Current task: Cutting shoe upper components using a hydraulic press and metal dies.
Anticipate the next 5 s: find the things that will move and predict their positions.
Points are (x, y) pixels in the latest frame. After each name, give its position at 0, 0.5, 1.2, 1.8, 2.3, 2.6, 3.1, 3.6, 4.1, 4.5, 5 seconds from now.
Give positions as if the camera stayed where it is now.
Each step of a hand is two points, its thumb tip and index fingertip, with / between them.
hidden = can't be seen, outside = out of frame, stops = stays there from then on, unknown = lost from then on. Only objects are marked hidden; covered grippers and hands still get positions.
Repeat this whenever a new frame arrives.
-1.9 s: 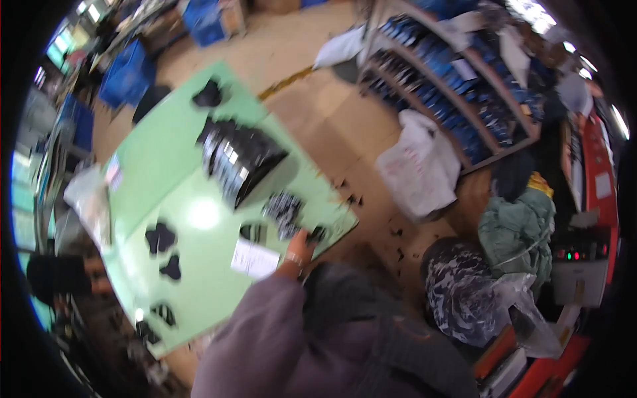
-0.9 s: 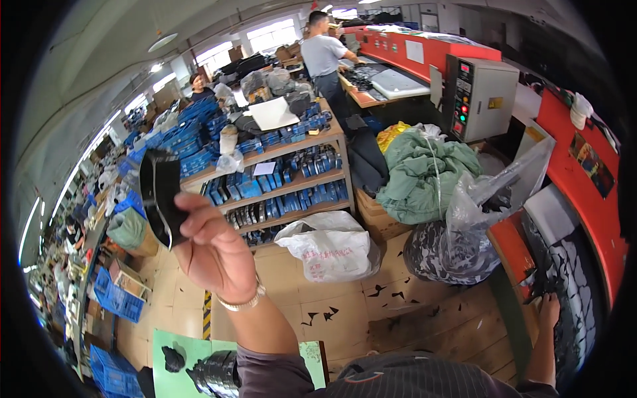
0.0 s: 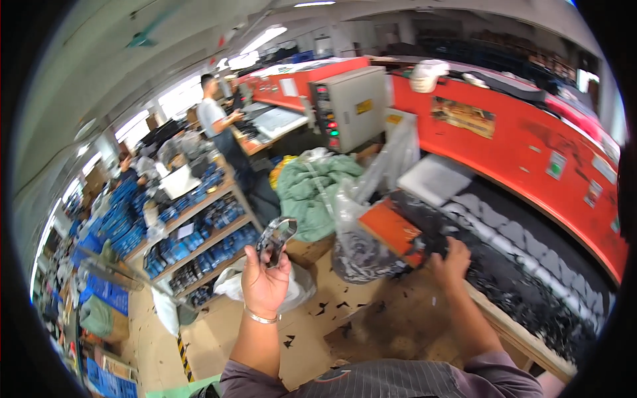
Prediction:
small metal cutting die: (276, 240) (524, 263) hidden hidden (611, 267) (593, 289) (593, 292) (607, 284) stops
sliding press table with white cutting board: (498, 264) (498, 264) (498, 264) (498, 264) (498, 264) (498, 264) (498, 264) (498, 264) (498, 264) (498, 264) (517, 297)
left hand: (241, 250)/(260, 254) (515, 241)/(519, 253) (609, 147)/(608, 142) (605, 146)/(600, 136) (598, 136)/(594, 128) (594, 132)/(591, 124) (595, 131)/(593, 124) (558, 184)/(551, 169) (519, 207)/(515, 193) (495, 162)/(485, 146) (529, 316)/(525, 317)
right hand: (434, 257)/(448, 239) (519, 277)/(531, 247) unknown

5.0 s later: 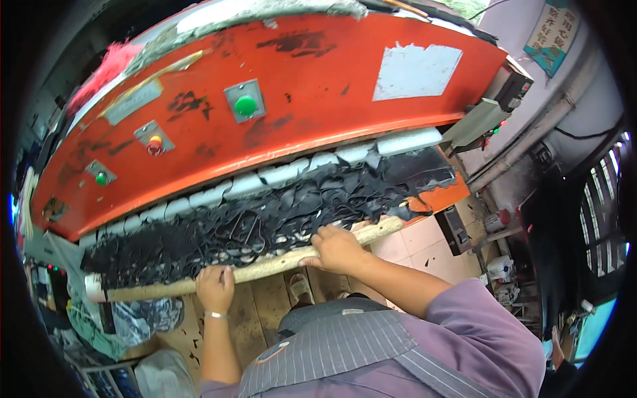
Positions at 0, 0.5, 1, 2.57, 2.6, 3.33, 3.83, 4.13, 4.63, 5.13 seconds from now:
small metal cutting die: (342, 118) (342, 118) (358, 110) hidden hidden (362, 124) (357, 127) (354, 136) (387, 162) hidden
black leather sheet with cut-outs: (249, 204) (249, 204) (249, 204) (249, 204) (249, 204) (249, 204) (221, 161) (232, 155) (250, 158) (256, 161)
sliding press table with white cutting board: (264, 211) (270, 206) (278, 206) (252, 189) (252, 189) (238, 232) (259, 248) stops
left hand: (225, 270)/(223, 273) (220, 276)/(216, 283) (214, 273)/(215, 280) (161, 226)/(157, 219) (184, 241)/(182, 239) (266, 286)/(260, 292) (130, 210)/(130, 210) (133, 192)/(133, 202) (135, 211)/(136, 225) (130, 218)/(130, 230)
right hand: (301, 262)/(319, 243) (339, 150)/(349, 157) (357, 121)/(365, 118) (259, 157)/(269, 146) (266, 167)/(275, 156) (362, 125)/(375, 122) (358, 143)/(378, 138) (355, 147)/(374, 144) (387, 166)/(399, 165) (376, 110)/(387, 117)

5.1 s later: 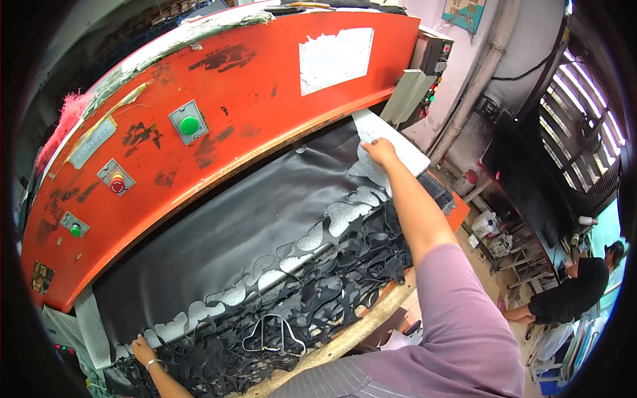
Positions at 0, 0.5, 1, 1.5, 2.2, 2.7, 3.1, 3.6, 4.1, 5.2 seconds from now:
large bell-shaped metal cutting die: (274, 336) (274, 336) (274, 336) (311, 344) (126, 331) (120, 336) (117, 339) (118, 352) hidden (115, 331)
black leather sheet with cut-outs: (244, 237) (250, 242) (232, 272) stops
left hand: (135, 332)/(142, 343) (139, 340)/(146, 350) (207, 377)/(184, 368) (132, 349)/(127, 341) (133, 354)/(118, 342) (132, 351)/(116, 340) (132, 353)/(118, 342) (130, 335)/(130, 326) (161, 380)/(166, 379) (144, 365)/(135, 355)
right hand: (360, 146)/(371, 149) (369, 137)/(376, 139) (312, 312)/(305, 284) (339, 341)/(343, 330) (148, 341)/(148, 335) (144, 340)/(133, 323) (143, 343)/(132, 326) (166, 238)/(188, 208) (302, 216)/(361, 170) (119, 323)/(119, 318)

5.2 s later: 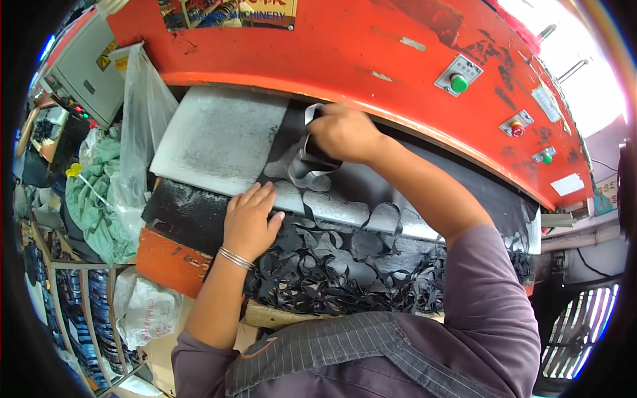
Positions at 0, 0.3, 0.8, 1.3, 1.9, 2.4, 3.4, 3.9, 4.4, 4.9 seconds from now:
large bell-shaped metal cutting die: (317, 147) (348, 164) (352, 166) (352, 169) hidden hidden (394, 163) (388, 177) (373, 174) (373, 174)
left hand: (281, 214)/(274, 192) (317, 179)/(312, 148) (314, 178)/(307, 143) (312, 178)/(307, 147) (491, 158)/(469, 160) (323, 311)/(312, 312) (356, 226)/(359, 210) (357, 200)/(359, 163) (357, 195)/(356, 159) (479, 190)/(468, 195)
right hand: (318, 141)/(321, 136) (366, 164)/(376, 164) (355, 197)/(374, 171) (356, 198)/(372, 174) (560, 192)/(561, 202) (513, 204)/(530, 192) (415, 155)/(418, 151) (406, 206)/(419, 183) (416, 206)/(439, 175) (561, 200)/(569, 204)

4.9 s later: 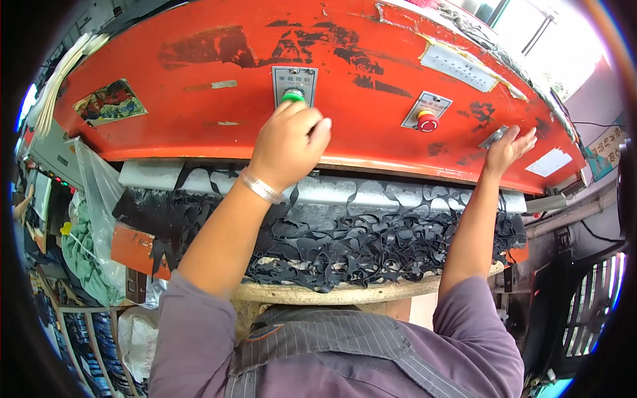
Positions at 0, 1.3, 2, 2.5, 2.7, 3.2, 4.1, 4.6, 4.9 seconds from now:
large bell-shaped metal cutting die: (297, 161) (297, 161) (322, 146) (342, 159) (344, 161) (339, 162) (339, 167) stops
sliding press table with white cutting board: (323, 219) (310, 221) (320, 213) (320, 213) (320, 213) (320, 213) (335, 226) (326, 224) (341, 220)
left hand: (324, 122)/(315, 131) (285, 287)/(278, 290) (287, 251)/(293, 236) (313, 173)/(304, 142) (311, 172)/(302, 144) (305, 171)/(295, 144) (329, 292)/(323, 294) (328, 296)/(309, 304) (330, 209)/(328, 195)
right hand: (515, 126)/(535, 131) (338, 302)/(337, 286) (329, 134)/(337, 134) (350, 175)/(363, 142) (349, 187)/(361, 159) (342, 189)/(357, 158) (353, 315)/(349, 291) (357, 261)/(356, 254) (333, 167)/(324, 166)

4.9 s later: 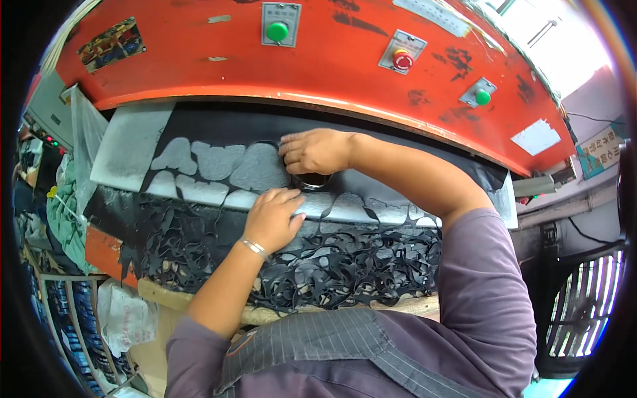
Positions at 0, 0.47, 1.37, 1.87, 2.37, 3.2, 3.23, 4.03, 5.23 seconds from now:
large bell-shaped metal cutting die: (313, 171) (355, 167) (358, 175) hidden hidden (390, 170) (391, 171) (394, 174) hidden
sliding press table with white cutting board: (309, 221) (309, 221) (309, 221) (309, 221) (309, 207) (319, 221) (319, 221) (319, 221) (314, 212)
left hand: (301, 215)/(299, 198) (328, 191)/(325, 159) (314, 174)/(310, 157) (299, 172)/(278, 187) (315, 292)/(306, 291) (352, 184)/(352, 171) (358, 182)/(357, 166) (364, 187)/(350, 155) (385, 281)/(378, 278)
right hand: (308, 166)/(297, 163) (370, 169)/(379, 161) (399, 185)/(418, 163) (458, 168)/(475, 154) (337, 306)/(338, 289) (404, 162)/(409, 161) (405, 166)/(410, 166) (396, 200)/(411, 179) (393, 295)/(394, 273)

